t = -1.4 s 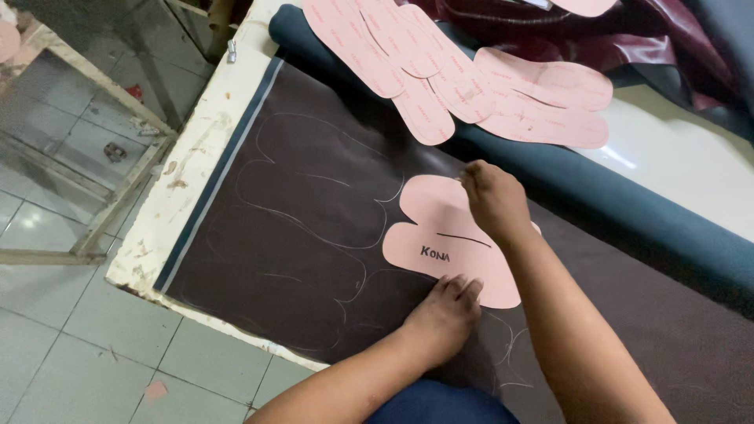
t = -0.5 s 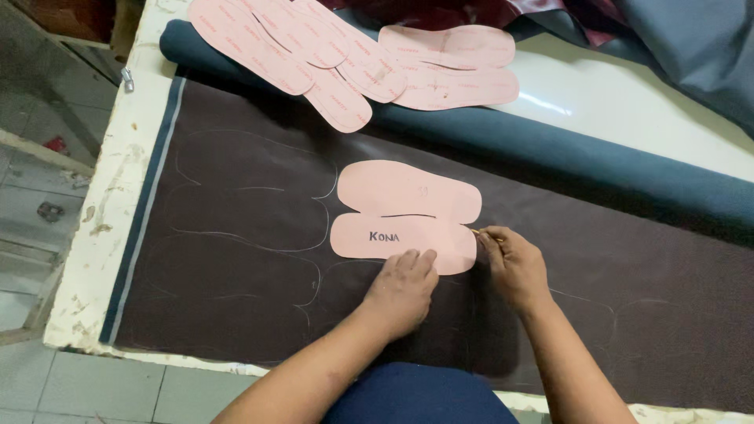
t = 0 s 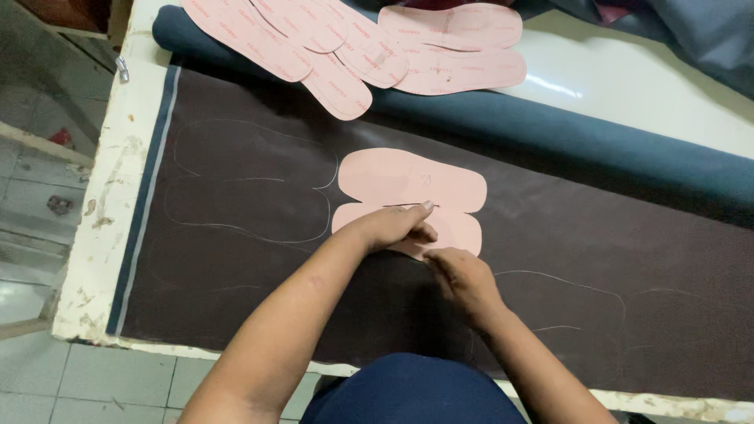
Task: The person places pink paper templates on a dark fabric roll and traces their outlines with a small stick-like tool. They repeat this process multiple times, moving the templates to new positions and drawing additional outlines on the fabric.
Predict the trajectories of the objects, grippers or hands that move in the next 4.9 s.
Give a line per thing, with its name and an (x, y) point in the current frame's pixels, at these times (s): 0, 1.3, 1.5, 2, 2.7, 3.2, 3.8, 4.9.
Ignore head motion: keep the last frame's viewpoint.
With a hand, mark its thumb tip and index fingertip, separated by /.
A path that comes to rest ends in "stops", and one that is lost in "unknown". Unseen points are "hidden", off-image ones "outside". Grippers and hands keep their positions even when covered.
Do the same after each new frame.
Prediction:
pink double-sole template marked KONA: (410, 204) (401, 194) (405, 194) (477, 221) (643, 264) (616, 250) (615, 248) (608, 245)
thin yellow marking stick: hidden (442, 196) (485, 213) (593, 254) (741, 311) (699, 291) (694, 292) (682, 287)
left hand: (430, 204)/(435, 239) (413, 246)/(418, 240) (415, 247)/(421, 239) (457, 259)/(453, 222) (511, 280)/(496, 240) (536, 282)/(534, 259) stops
right hand: (430, 263)/(430, 255) (460, 193)/(459, 195) (495, 213)/(488, 214) (534, 258)/(534, 259) (718, 317)/(716, 303) (672, 290)/(673, 280) (668, 292)/(670, 277) (660, 288)/(663, 273)

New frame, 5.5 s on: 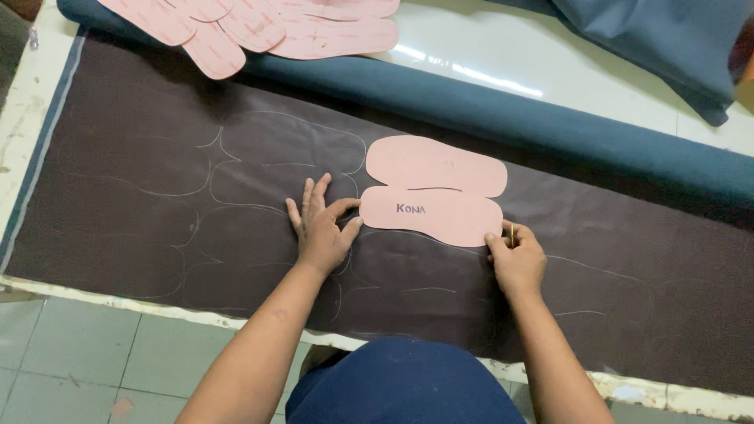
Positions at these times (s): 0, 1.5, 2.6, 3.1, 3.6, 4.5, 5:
thin yellow marking stick: (511, 236) hidden (453, 139) (500, 193) (501, 238) (431, 188) (461, 183)
left hand: (363, 222)/(360, 208) (446, 258)/(457, 233) (432, 257)/(440, 234) (441, 260)/(449, 235) (451, 223)/(446, 228) (433, 233)/(439, 223) (434, 228)/(439, 221)
right hand: (490, 234)/(501, 223) (352, 207)/(349, 205) (455, 128)/(458, 128) (506, 183)/(507, 183) (503, 239)/(506, 235) (446, 189)/(440, 190) (466, 175)/(469, 177)

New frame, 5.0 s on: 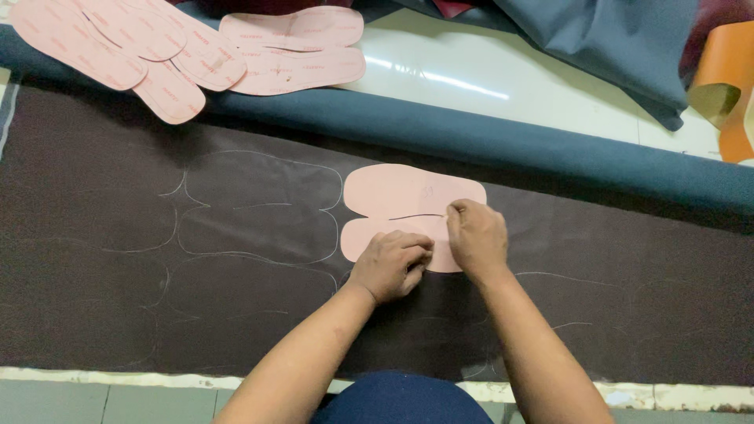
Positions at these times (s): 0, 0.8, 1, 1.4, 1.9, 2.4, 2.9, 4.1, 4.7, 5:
pink double-sole template marked KONA: (415, 217) (479, 240) (582, 275) (600, 287) (595, 278) (599, 279) (593, 240) (587, 231) (589, 230) (582, 228)
thin yellow marking stick: (445, 216) hidden hidden hidden hidden hidden hidden (665, 262) (666, 261) (658, 258)
teal-backed roll of dark fabric: (406, 127) (406, 127) (406, 127) (406, 127) (438, 98) (439, 100) (434, 106) stops
left hand: (423, 266)/(427, 258) (451, 278)/(448, 234) (454, 280)/(446, 239) (466, 267)/(461, 231) (547, 116)/(557, 80) (528, 148)/(537, 106) (532, 272)/(525, 237) (527, 270)/(524, 241) (530, 269)/(528, 240) (560, 271)/(565, 256)
right hand: (450, 208)/(452, 208) (525, 280)/(525, 282) (648, 317)/(657, 310) (658, 331)/(673, 322) (653, 317)/(670, 309) (660, 321)/(675, 313) (659, 280)/(661, 272) (645, 264)/(645, 252) (647, 263)/(647, 251) (639, 259)/(646, 249)

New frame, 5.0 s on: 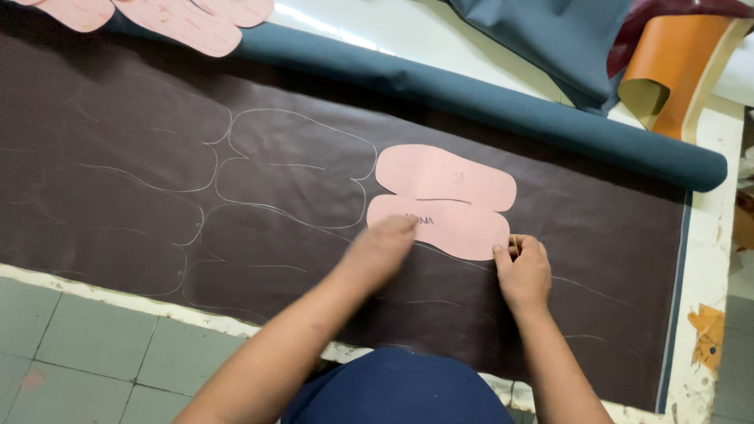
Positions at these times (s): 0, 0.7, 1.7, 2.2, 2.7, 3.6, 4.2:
thin yellow marking stick: (517, 247) hidden hidden (523, 176) (511, 213) (476, 203) (451, 196)
left hand: (406, 242)/(416, 228) (415, 260)/(423, 244) (415, 250)/(425, 225) (422, 256)/(434, 229) (422, 259)/(440, 231) (428, 186)/(425, 216) (412, 225)/(421, 221)
right hand: (497, 245)/(511, 238) (361, 199)/(364, 198) (395, 128)/(399, 126) (529, 174)/(528, 175) (523, 215)/(520, 214) (387, 236)/(384, 225) (452, 200)/(448, 202)

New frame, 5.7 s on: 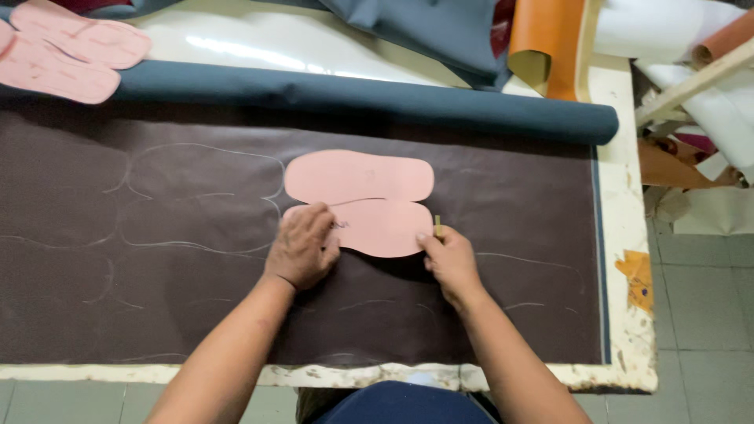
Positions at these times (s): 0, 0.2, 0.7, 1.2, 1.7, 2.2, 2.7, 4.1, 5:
pink double-sole template marked KONA: (359, 203) (422, 210) (520, 216) (512, 207) (516, 210) (514, 208) (515, 208) (507, 206) (508, 205)
thin yellow marking stick: (437, 225) (503, 237) (607, 254) (592, 234) (588, 237) (586, 237) (585, 242) hidden (519, 159)
left hand: (335, 240)/(330, 214) (338, 238)/(323, 204) (340, 237)/(322, 204) (454, 253)/(444, 219) (460, 253)/(453, 226) (458, 252)/(452, 224) (461, 251)/(454, 224) (498, 265)/(495, 240) (498, 258)/(499, 230)
right hand: (422, 233)/(420, 234) (486, 246)/(484, 243) (579, 260)/(586, 243) (566, 243)/(577, 240) (568, 245)/(578, 238) (567, 244)/(577, 230) (568, 244)/(578, 233) (471, 200)/(471, 200) (526, 151)/(525, 153)

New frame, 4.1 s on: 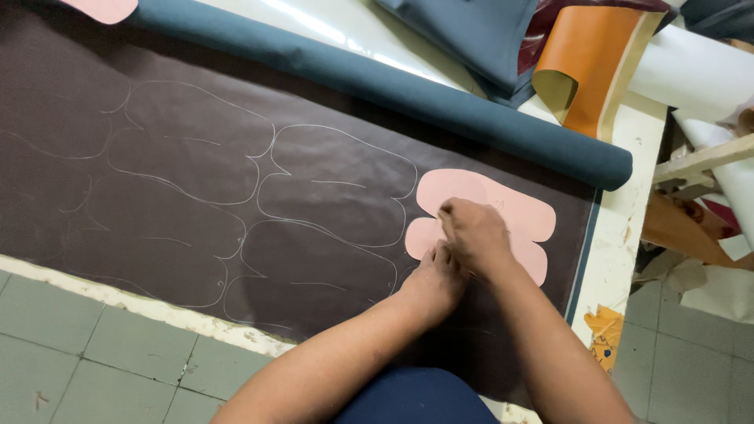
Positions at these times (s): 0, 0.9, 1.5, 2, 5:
pink double-sole template marked KONA: (481, 228) (479, 227) (486, 232) (483, 232) (445, 243)
thin yellow marking stick: hidden (506, 184) (542, 249) (529, 292) hidden
left hand: (455, 285)/(460, 259) (454, 278)/(463, 250) (454, 285)/(470, 257) (464, 259)/(463, 261) (396, 287)/(394, 264)
right hand: (438, 213)/(440, 212) (515, 176)/(515, 178) (554, 248)/(549, 245) (529, 296)/(531, 290) outside

